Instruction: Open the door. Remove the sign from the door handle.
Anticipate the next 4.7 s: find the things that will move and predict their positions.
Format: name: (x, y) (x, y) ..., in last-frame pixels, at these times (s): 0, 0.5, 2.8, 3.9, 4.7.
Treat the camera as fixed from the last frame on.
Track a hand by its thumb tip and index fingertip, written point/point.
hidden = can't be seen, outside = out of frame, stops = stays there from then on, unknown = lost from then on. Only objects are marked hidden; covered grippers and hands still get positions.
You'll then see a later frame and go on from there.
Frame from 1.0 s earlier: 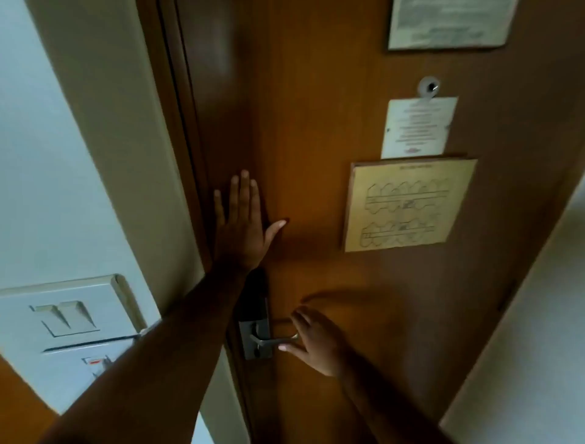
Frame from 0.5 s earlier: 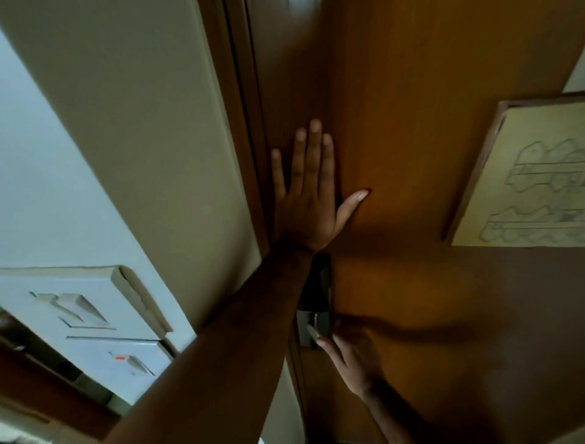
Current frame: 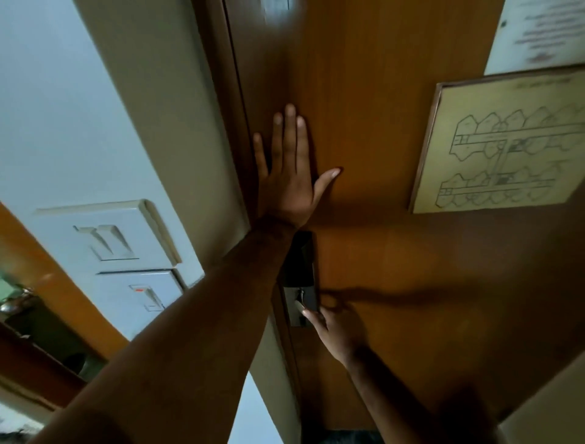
brown wooden door: (411, 183) (462, 176) hidden hidden hidden
silver lever door handle: (309, 311) (329, 347) outside stops
left hand: (334, 164)/(291, 121) (308, 222)/(243, 165) outside unknown
right hand: (305, 310)/(320, 325) (315, 368)/(337, 362) unknown

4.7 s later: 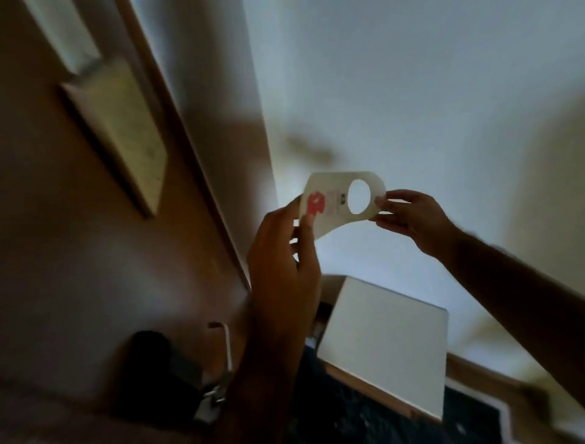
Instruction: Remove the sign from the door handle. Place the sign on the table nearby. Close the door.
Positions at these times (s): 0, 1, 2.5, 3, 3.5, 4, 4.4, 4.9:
brown wooden door: (110, 211) (110, 211) (110, 211) (110, 211) (48, 186) (8, 216) outside outside
white do-not-disturb sign: (338, 200) (369, 351) hidden hidden hidden hidden hidden hidden
silver lever door handle: (227, 348) (227, 348) (227, 348) (227, 348) (207, 386) (99, 413) outside outside
left hand: (310, 213)/(307, 194) (344, 339)/(333, 334) outside (209, 85)/outside (81, 289)/outside outside outside outside
right hand: (378, 201)/(379, 200) (399, 335)/(406, 341) outside (200, 266)/(178, 176) (203, 409)/(184, 340) (78, 427)/(101, 380) outside/(10, 369) outside

